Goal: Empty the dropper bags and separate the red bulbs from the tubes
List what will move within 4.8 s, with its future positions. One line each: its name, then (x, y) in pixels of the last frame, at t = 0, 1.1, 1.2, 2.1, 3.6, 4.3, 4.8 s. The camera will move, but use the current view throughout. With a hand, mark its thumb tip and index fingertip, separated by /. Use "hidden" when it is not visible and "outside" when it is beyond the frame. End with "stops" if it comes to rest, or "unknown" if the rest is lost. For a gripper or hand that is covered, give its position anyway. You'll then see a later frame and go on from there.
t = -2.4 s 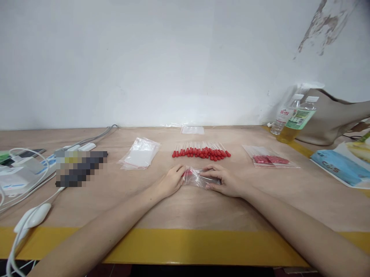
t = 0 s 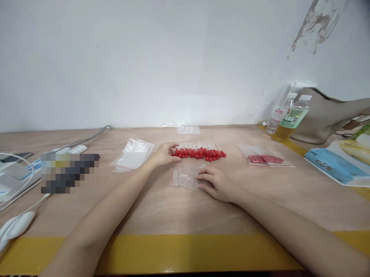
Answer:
clear zip bag: (190, 178) (188, 180) (188, 181) (141, 146) (132, 155) stops
clear zip bag: (254, 155) (254, 155) (254, 155) (254, 154) (199, 180) (198, 182) (202, 193)
left hand: (181, 159)/(178, 145) (173, 189)/(182, 177) (172, 190)/(181, 178) (136, 151)/(128, 150) (190, 164)/(186, 161) (187, 181)/(186, 176) (190, 186)/(190, 180)
right hand: (201, 186)/(195, 179) (202, 191)/(194, 173) (204, 192)/(195, 173) (245, 158)/(245, 158) (199, 190)/(194, 174) (196, 172)/(187, 173) (187, 177)/(182, 178)

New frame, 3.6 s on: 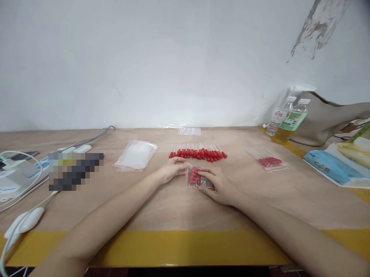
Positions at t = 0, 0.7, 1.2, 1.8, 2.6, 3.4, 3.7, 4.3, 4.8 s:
clear zip bag: (201, 178) (200, 181) (204, 191) (205, 190) (205, 192) (201, 189) (196, 186) (197, 178) (195, 177)
left hand: (192, 164)/(188, 160) (190, 180)/(188, 175) (192, 184)/(192, 179) (186, 179)/(191, 177) (185, 178)/(185, 183) (181, 183)/(184, 186) (178, 179)/(181, 182) (188, 175)/(188, 174) (191, 175)/(190, 170)
right hand: (201, 188)/(196, 173) (198, 172)/(190, 173) (189, 176)/(185, 177) (192, 174)/(192, 176) (191, 178)/(189, 182) (195, 171)/(196, 171) (203, 200)/(204, 184) (206, 187)/(204, 180) (206, 187)/(204, 179)

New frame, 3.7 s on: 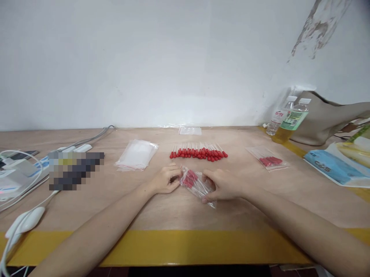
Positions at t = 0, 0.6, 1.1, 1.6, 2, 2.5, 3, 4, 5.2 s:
clear zip bag: (198, 185) (198, 177) (197, 176) (195, 176) (195, 176) (194, 176) (195, 176) (194, 176) (198, 177)
bunch of red-bulb droppers: hidden hidden (189, 170) (189, 170) (186, 170) (142, 140) (173, 151) (169, 153) (171, 155)
left hand: (179, 179)/(183, 181) (189, 174)/(189, 173) (192, 174)/(191, 169) (190, 172)/(191, 171) (191, 172)/(191, 171) (143, 140)/(140, 140) (174, 152)/(176, 152) (175, 151)/(173, 149) (185, 180)/(190, 176)
right hand: (205, 200)/(206, 183) (207, 187)/(206, 180) (207, 187)/(206, 178) (207, 186)/(204, 178) (207, 186)/(202, 177) stops

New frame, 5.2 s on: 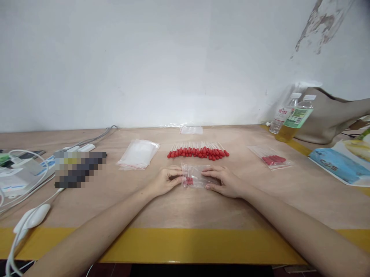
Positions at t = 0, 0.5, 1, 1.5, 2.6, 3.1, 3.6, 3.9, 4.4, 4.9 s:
bunch of red-bulb droppers: (190, 181) (188, 182) (182, 180) (166, 167) (171, 152) stops
left hand: (185, 179)/(190, 175) (185, 188)/(191, 179) (180, 184)/(178, 183) (166, 169)/(168, 165) (174, 153)/(174, 149) (176, 151)/(175, 149) (176, 154)/(173, 149) (179, 165)/(178, 163) (185, 181)/(189, 170) (185, 174)/(183, 166)

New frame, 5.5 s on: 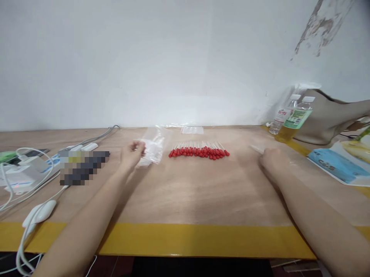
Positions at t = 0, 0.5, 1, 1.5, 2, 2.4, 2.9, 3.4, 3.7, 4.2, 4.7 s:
clear zip bag: (154, 144) (144, 152) (142, 153) stops
clear zip bag: (264, 153) (206, 157) (190, 180) (198, 182) (194, 188) (195, 187) (193, 188) (193, 184) (194, 184) (195, 178) (194, 177)
left hand: (146, 143)/(144, 146) (147, 153)/(148, 146) (155, 150)/(154, 146) (197, 187)/(202, 172) (205, 177)/(210, 176) (206, 175)/(205, 178) (205, 176)/(204, 179) (201, 171)/(205, 175) (201, 172)/(207, 169) (193, 188)/(197, 172) (193, 187)/(198, 173)
right hand: (266, 157)/(265, 156) (220, 167)/(211, 161) (199, 191)/(193, 185) (208, 176)/(213, 185) (204, 179)/(211, 185) (206, 174)/(214, 185) (209, 176)/(212, 185) (213, 175)/(217, 181) (211, 175)/(211, 175) (203, 185)/(201, 176) (204, 185)/(206, 179)

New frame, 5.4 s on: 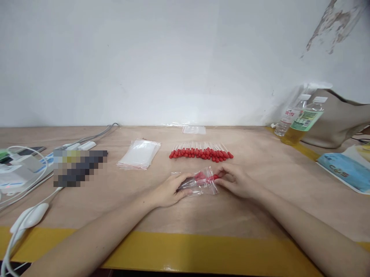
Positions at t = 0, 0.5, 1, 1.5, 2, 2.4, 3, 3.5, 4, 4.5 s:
bunch of red-bulb droppers: (213, 178) (241, 155) (230, 152) (227, 153) (227, 153) hidden hidden hidden hidden hidden
bunch of red-bulb droppers: hidden (198, 178) (198, 178) (198, 178) (200, 183) (205, 183) (244, 146) (235, 152) (236, 151) (231, 154)
right hand: (216, 180)/(217, 178) (250, 153)/(251, 152) (230, 154)/(232, 152) (224, 165)/(223, 166) (206, 189)/(207, 184) (208, 187)/(208, 185) (246, 148)/(249, 145) (235, 155)/(237, 153) stops

